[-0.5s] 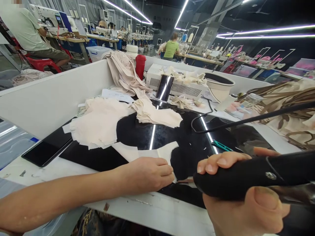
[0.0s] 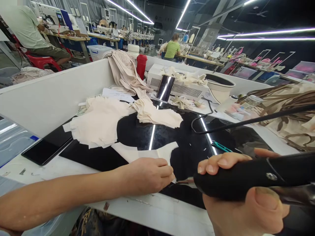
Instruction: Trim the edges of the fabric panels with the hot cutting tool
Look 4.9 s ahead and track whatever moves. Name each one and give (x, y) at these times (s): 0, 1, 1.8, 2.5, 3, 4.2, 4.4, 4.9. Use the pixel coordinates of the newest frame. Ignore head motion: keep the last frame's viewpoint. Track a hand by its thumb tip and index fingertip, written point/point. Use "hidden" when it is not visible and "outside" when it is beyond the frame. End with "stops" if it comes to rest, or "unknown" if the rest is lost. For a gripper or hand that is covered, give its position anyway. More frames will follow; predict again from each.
black hot cutting tool: (258, 177) (272, 170) (295, 174) (303, 145) (306, 147) (304, 153) (310, 159) (312, 162)
cream fabric panel: (150, 156) (149, 156) (152, 156) (155, 167) (149, 165) (152, 166) (152, 166) (153, 169)
left hand: (166, 175)/(168, 176) (166, 175)/(169, 175) (166, 179)/(167, 181) (176, 170)/(179, 172) (173, 171)/(177, 167) (177, 169)/(179, 168) (173, 168)/(176, 170) (168, 168)/(171, 170)
right hand: (251, 180)/(257, 152) (242, 165)/(253, 148) (264, 175)/(269, 143) (250, 140)/(258, 137) (255, 142)/(259, 135) (248, 148)/(256, 139) (252, 153)/(261, 143) (251, 151)/(265, 144)

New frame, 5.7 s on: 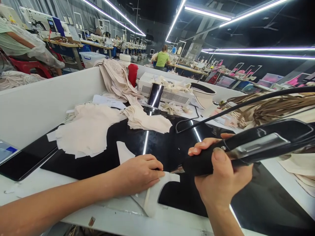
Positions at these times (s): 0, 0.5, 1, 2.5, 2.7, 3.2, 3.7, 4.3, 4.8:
black hot cutting tool: (249, 148) (255, 150) (258, 163) (287, 190) (288, 193) (281, 186) (250, 160) (239, 152) (226, 145)
cream fabric panel: (147, 177) (146, 177) (145, 177) (144, 168) stops
left hand: (161, 178)/(164, 177) (161, 177)/(164, 177) (160, 177)/(164, 178) (143, 178)/(152, 184) (145, 179)/(154, 183) (159, 222)/(164, 186) (160, 226)/(165, 187) (159, 224)/(164, 189) (159, 221)/(164, 189)
right hand: (213, 143)/(226, 138) (220, 146)/(234, 140) (219, 154)/(231, 146) (227, 177)/(238, 165) (226, 179)/(238, 167) (227, 170)/(237, 160) (209, 153)/(219, 147) (201, 147)/(212, 141) (193, 142)/(203, 137)

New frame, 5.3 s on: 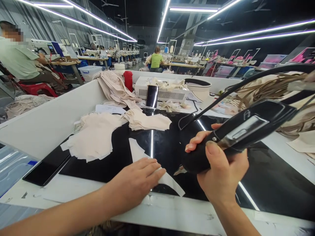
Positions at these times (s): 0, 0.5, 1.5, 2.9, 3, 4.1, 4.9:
black hot cutting tool: (239, 134) (262, 142) (285, 164) (253, 164) (250, 159) (238, 137) (249, 149)
cream fabric panel: (152, 169) (150, 171) (153, 170) (153, 173) (154, 172) (155, 174) (147, 188)
left hand: (155, 180)/(165, 173) (156, 178)/(157, 171) (171, 188)/(176, 189) (166, 186)/(173, 186) (166, 185)/(173, 187) (167, 189)/(175, 185) (156, 167)/(168, 171)
right hand: (202, 137)/(213, 129) (208, 144)/(230, 139) (230, 160)/(247, 157) (221, 158)/(239, 145) (220, 155)/(239, 142) (199, 137)/(220, 130) (207, 148)/(227, 137)

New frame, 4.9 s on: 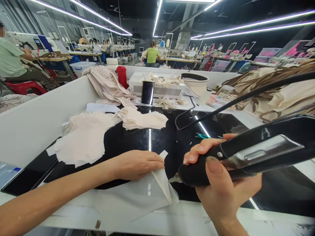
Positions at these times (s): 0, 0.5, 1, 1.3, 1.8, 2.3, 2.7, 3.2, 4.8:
black hot cutting tool: (251, 152) (253, 160) (251, 161) (252, 162) (250, 163) (251, 155) (247, 149) (237, 141) (231, 120)
cream fabric panel: (143, 190) (141, 193) (143, 195) (144, 196) (144, 197) (144, 199) (144, 200) (145, 198) (158, 195)
left hand: (152, 167)/(164, 171) (149, 173)/(161, 173) (154, 177)/(160, 176) (153, 179)/(162, 181) (154, 183)/(166, 185) (153, 184)/(167, 184) (155, 184)/(168, 185) (153, 182)/(170, 185) (168, 170)/(170, 174)
right hand: (204, 152)/(225, 138) (206, 157)/(231, 144) (206, 158)/(230, 146) (207, 157)/(229, 145) (206, 156)/(232, 145) (210, 149)/(235, 139) (197, 145)/(224, 138) (194, 138)/(216, 134) (186, 153)/(171, 153)

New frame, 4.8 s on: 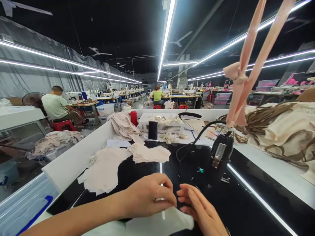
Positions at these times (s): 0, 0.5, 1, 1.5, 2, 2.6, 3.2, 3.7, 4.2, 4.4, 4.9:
cream fabric panel: (160, 222) (145, 187) (150, 158) (150, 155) stops
cream fabric panel: hidden hidden hidden hidden (109, 173) (106, 170) (120, 172) (135, 202) (146, 209) (151, 181) (147, 213)
left hand: (172, 205)/(175, 210) (136, 163)/(141, 169) (142, 150)/(143, 147) (136, 151)/(138, 149) (117, 157)/(113, 156) (114, 155)/(111, 152) (123, 158)/(116, 163) (142, 179)/(135, 189) (149, 204)/(146, 211) (133, 182)/(134, 190) (151, 207)/(152, 214)

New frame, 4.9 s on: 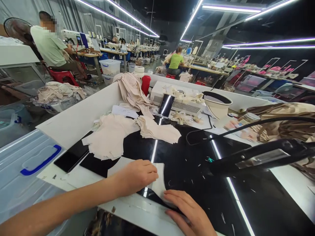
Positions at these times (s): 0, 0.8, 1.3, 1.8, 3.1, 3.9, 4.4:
black hot cutting tool: (263, 157) (253, 164) (231, 153) (232, 154) (228, 154) stops
cream fabric panel: (145, 177) (146, 183) (147, 184) (148, 184) (144, 182) stops
left hand: (151, 176)/(150, 181) (166, 181)/(169, 185) (170, 184)/(172, 184) (172, 184)/(172, 183) (168, 178)/(169, 178) stops
right hand: (167, 209)/(162, 198) (211, 151)/(241, 143) (198, 148)/(216, 139) (198, 149)/(214, 140) (195, 148)/(211, 140) stops

